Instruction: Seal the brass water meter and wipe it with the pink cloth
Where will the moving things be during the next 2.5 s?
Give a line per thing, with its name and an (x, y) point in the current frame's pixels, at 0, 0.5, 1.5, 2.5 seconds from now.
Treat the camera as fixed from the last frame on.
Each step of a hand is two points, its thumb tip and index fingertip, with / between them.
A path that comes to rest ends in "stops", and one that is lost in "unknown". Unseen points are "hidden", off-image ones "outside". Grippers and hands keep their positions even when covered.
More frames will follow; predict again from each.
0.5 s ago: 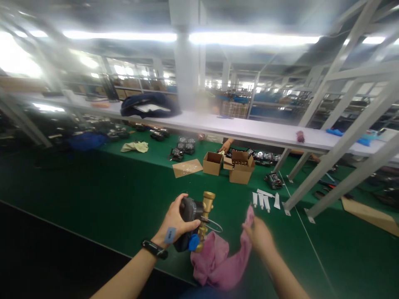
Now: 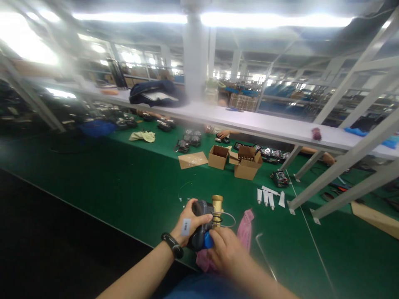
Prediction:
brass water meter with black housing and blue cap: (208, 223) (211, 228) (211, 208) (217, 220)
pink cloth: (244, 235) (244, 235) (219, 234) hidden
right hand: (211, 249)/(208, 236) (211, 254)/(218, 242) (230, 246)/(229, 244) unknown

